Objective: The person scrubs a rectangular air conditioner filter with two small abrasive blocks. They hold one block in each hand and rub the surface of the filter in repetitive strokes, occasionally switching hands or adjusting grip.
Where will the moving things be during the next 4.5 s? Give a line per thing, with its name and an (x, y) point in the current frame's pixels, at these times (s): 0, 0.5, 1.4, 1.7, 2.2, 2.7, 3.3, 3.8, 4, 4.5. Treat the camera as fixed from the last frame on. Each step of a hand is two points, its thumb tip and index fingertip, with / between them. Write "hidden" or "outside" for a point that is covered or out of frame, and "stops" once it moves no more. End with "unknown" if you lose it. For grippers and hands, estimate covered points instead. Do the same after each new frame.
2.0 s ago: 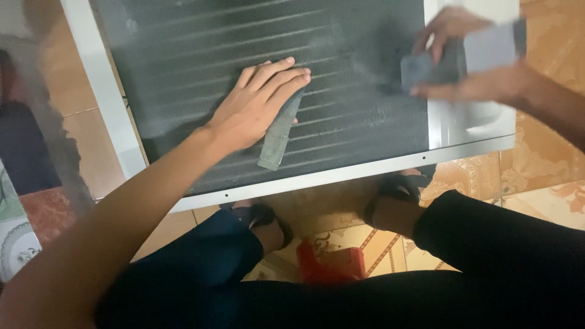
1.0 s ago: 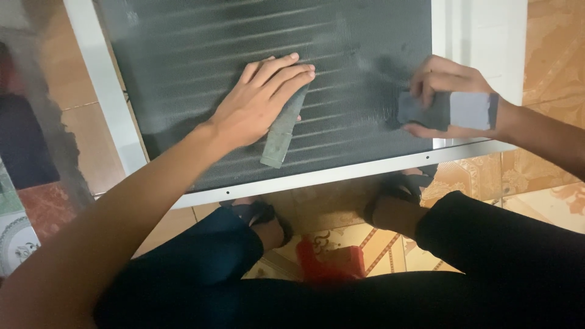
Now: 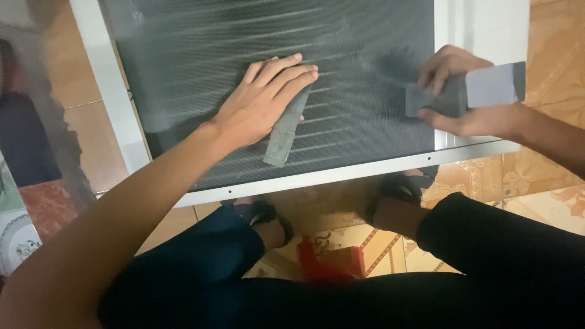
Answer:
grey-green flat metal strip: (287, 125) (286, 123) outside outside outside outside outside outside stops
dark flat strip with white label: (464, 91) (456, 100) (451, 98) (450, 97) stops
left hand: (306, 118)/(315, 71) (306, 116)/(315, 71) outside outside outside outside/(188, 14) outside/(185, 6) outside outside/(190, 5) outside/(191, 8)
right hand: (426, 115)/(440, 94) (422, 116)/(430, 99) (429, 99)/(437, 80) (427, 96)/(434, 76) (425, 94)/(434, 75) stops

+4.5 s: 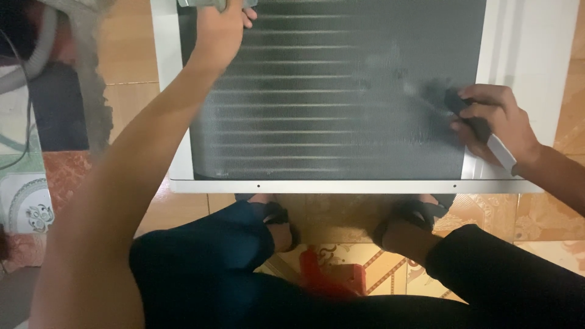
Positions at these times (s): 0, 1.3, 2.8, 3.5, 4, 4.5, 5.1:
grey-green flat metal strip: (218, 3) (218, 4) (216, 3) (219, 2) outside (314, 59) (320, 88)
dark flat strip with white label: (481, 129) (484, 136) (484, 135) (481, 133) (477, 135) (502, 79) (460, 49)
left hand: outside/(252, 15) outside/(252, 17) outside/(254, 18) outside/(251, 11) outside (332, 67)/(337, 66) (330, 75)/(357, 86)
right hand: (455, 125)/(470, 108) (451, 124)/(465, 107) (451, 123)/(464, 108) (451, 123)/(461, 108) (449, 123)/(457, 110) (462, 82)/(467, 68) (417, 75)/(425, 56)

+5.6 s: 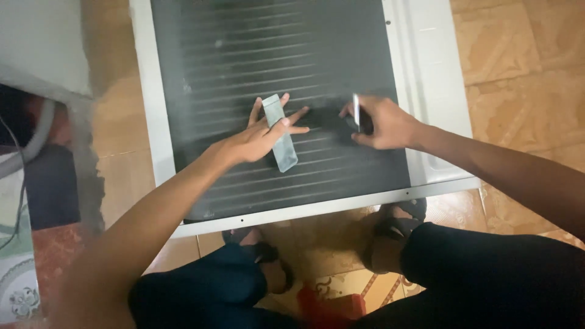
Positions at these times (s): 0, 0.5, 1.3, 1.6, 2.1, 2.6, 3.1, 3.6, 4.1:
grey-green flat metal strip: (280, 133) (285, 132) (287, 131) (286, 128) (294, 112) (304, 137) (290, 129) (299, 138) (298, 140)
dark flat strip with white label: (360, 116) (361, 187) (350, 192) (351, 183) (374, 116) (363, 129) (351, 142) (352, 143) (370, 101)
left hand: (289, 116)/(308, 113) (297, 117)/(309, 112) (295, 120)/(306, 118) (294, 117)/(305, 108) (306, 117)/(316, 124) (317, 164)/(313, 144) (297, 154)/(306, 142) (309, 144)/(312, 145) (298, 146)/(318, 131)
right hand: (352, 140)/(353, 117) (397, 195)/(370, 171) (387, 186)/(363, 170) (385, 174)/(357, 159) (387, 144)/(369, 136) (370, 144)/(368, 136) (369, 149)/(366, 141) (365, 151)/(364, 142) (384, 116)/(370, 110)

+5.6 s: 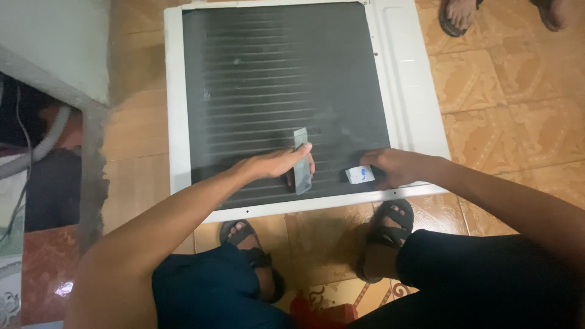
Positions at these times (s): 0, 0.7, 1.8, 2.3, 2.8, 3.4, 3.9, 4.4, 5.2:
grey-green flat metal strip: (302, 161) (297, 153) (295, 149) (294, 155) stops
dark flat strip with white label: (367, 174) (367, 176) (390, 131) (385, 134) (390, 134) (403, 121) (405, 118) (402, 119) (401, 129)
left hand: (318, 142)/(314, 161) (304, 132)/(304, 155) (304, 151)/(300, 148) (304, 163)/(300, 154) (304, 162)/(304, 155) (305, 161)/(306, 155) stops
right hand: (379, 188)/(360, 164) (379, 189)/(361, 167) (373, 133)/(386, 120) (365, 151)/(374, 131) (371, 152)/(377, 138) (390, 135)/(389, 121) (390, 132)/(392, 114) (390, 133)/(390, 116) (391, 149)/(389, 136)

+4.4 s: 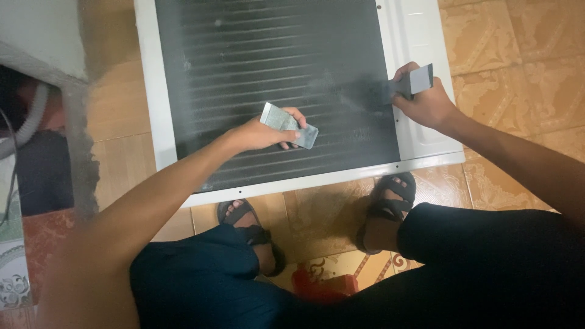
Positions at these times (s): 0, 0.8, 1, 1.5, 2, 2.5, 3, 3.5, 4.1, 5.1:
grey-green flat metal strip: (289, 125) (288, 126) (288, 126) (288, 126) (261, 111) (249, 149) (252, 153) (250, 148) (253, 141) (267, 97)
dark flat strip with white label: (410, 82) (409, 94) (411, 106) (414, 112) (416, 139) (414, 136) (416, 133) (417, 132) (416, 131) (409, 128)
left hand: (299, 135)/(304, 126) (299, 135)/(304, 125) (299, 135)/(304, 125) (298, 134)/(303, 126) (268, 124)/(277, 118) (238, 162)/(255, 167) (241, 163)/(256, 167) (242, 160)/(257, 162) (250, 151)/(264, 153) (276, 122)/(271, 97)
right hand: (396, 100)/(396, 79) (396, 118)/(394, 102) (395, 129)/(397, 113) (402, 138)/(402, 125) (412, 171)/(408, 154) (409, 170)/(408, 151) (410, 165)/(411, 149) (408, 164)/(411, 150) (406, 163)/(410, 149) (400, 158)/(405, 151)

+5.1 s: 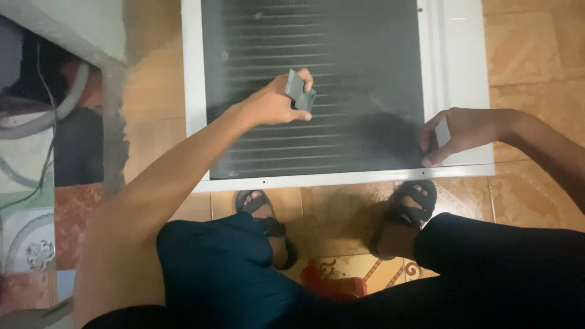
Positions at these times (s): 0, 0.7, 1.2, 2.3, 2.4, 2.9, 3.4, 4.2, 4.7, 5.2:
grey-green flat metal strip: (300, 91) (302, 90) (304, 82) (302, 83) (302, 82) (305, 73) (312, 18) (307, 22) (325, 20) (331, 31)
dark flat strip with white label: (440, 134) (425, 132) (425, 118) (451, 103) (446, 105) (435, 106) (414, 120) (407, 137) (405, 135) (406, 131)
left hand: (306, 117)/(304, 92) (311, 113)/(312, 85) (316, 112)/(313, 89) (308, 114)/(314, 92) (307, 112)/(313, 94) (320, 105)/(314, 80) (327, 50)/(323, 19) (320, 45)/(317, 17) (328, 33)/(325, 20) (332, 47)/(326, 25)
right hand: (428, 164)/(433, 158) (407, 156)/(407, 129) (405, 134)/(408, 122) (456, 98)/(450, 80) (451, 104)/(442, 89) (442, 117)/(444, 90) (417, 128)/(422, 106) (414, 127)/(407, 116) (410, 126)/(405, 115) (409, 127)/(404, 111)

